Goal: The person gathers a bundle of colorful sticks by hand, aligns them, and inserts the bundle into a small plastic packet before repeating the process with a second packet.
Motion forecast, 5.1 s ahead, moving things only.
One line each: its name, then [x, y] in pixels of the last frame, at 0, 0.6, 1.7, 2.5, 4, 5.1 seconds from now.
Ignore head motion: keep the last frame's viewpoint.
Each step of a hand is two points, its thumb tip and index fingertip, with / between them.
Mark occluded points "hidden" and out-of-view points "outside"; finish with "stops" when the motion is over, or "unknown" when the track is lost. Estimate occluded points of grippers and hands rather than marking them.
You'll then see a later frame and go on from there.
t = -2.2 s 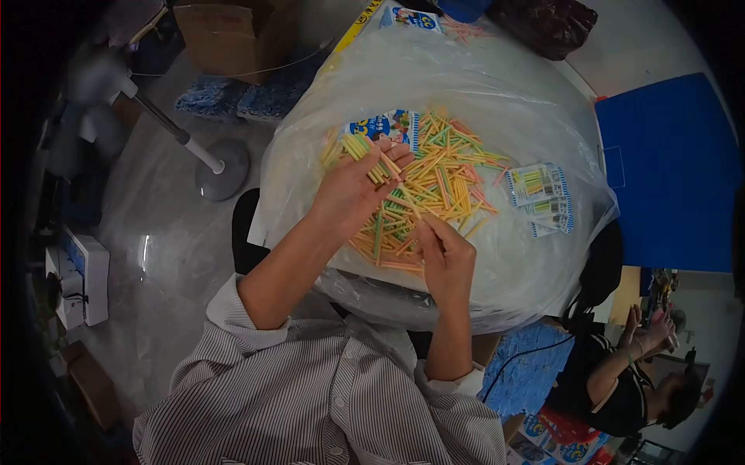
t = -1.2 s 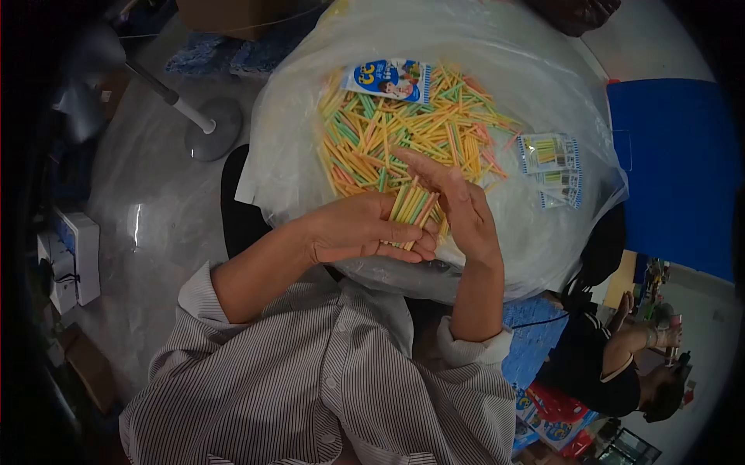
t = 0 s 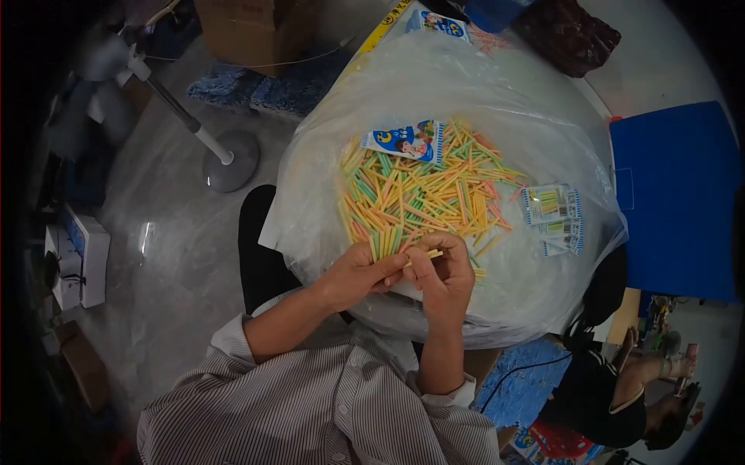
bundle of colorful sticks: [387, 244] [385, 243] [385, 249] [383, 252] [351, 219] [369, 220]
left hand: [401, 252]/[404, 274] [401, 249]/[406, 272] [402, 259]/[406, 275] [400, 260]/[407, 274] [358, 225]/[376, 222] [377, 223]/[394, 218]
right hand: [415, 251]/[425, 236] [416, 245]/[419, 237] [403, 245]/[402, 228] [403, 248]/[403, 227] [403, 210]/[418, 218] [393, 237]/[399, 227]

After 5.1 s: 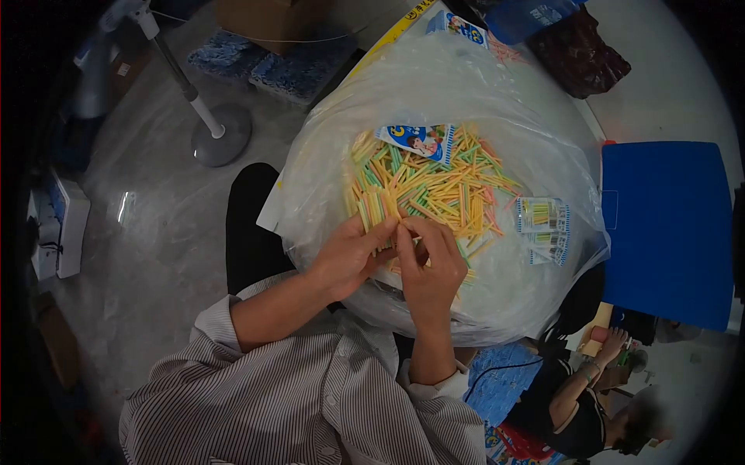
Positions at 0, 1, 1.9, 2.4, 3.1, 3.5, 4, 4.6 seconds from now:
bundle of colorful sticks: [378, 212] hidden hidden hidden [428, 224] [405, 252] stops
bundle of colorful sticks: hidden [497, 281] [467, 277] [457, 272] [502, 269] [444, 274] [462, 276] [459, 279]
blue and white plastic packet: [416, 141] [444, 142] [439, 141] [443, 159] [463, 234] [442, 229] [436, 225] [441, 214]
left hand: [388, 216]/[403, 212] [435, 167]/[441, 146] [422, 161]/[425, 159] [440, 150]/[445, 141] [451, 228]/[457, 195] [428, 249]/[429, 225] [423, 242]/[427, 228] [424, 250]/[418, 237]
right hand: [403, 232]/[410, 222] [483, 264]/[479, 264] [455, 262]/[454, 262] [447, 261]/[446, 257] [474, 253]/[482, 262] [430, 260]/[448, 262] [445, 256]/[463, 250] [435, 262]/[449, 251]

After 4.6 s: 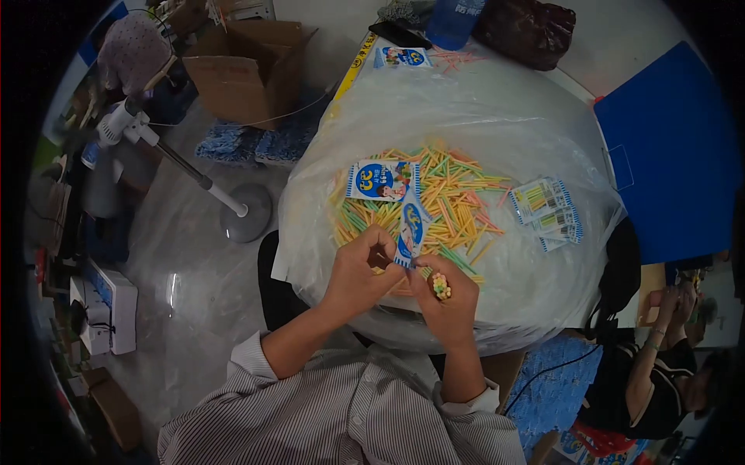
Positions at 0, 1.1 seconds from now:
bundle of colorful sticks: [378, 267] [393, 263]
bundle of colorful sticks: [439, 284] [440, 257]
left hand: [399, 265]/[387, 255] [421, 247]/[422, 238]
right hand: [412, 274]/[421, 260] [426, 267]/[453, 235]

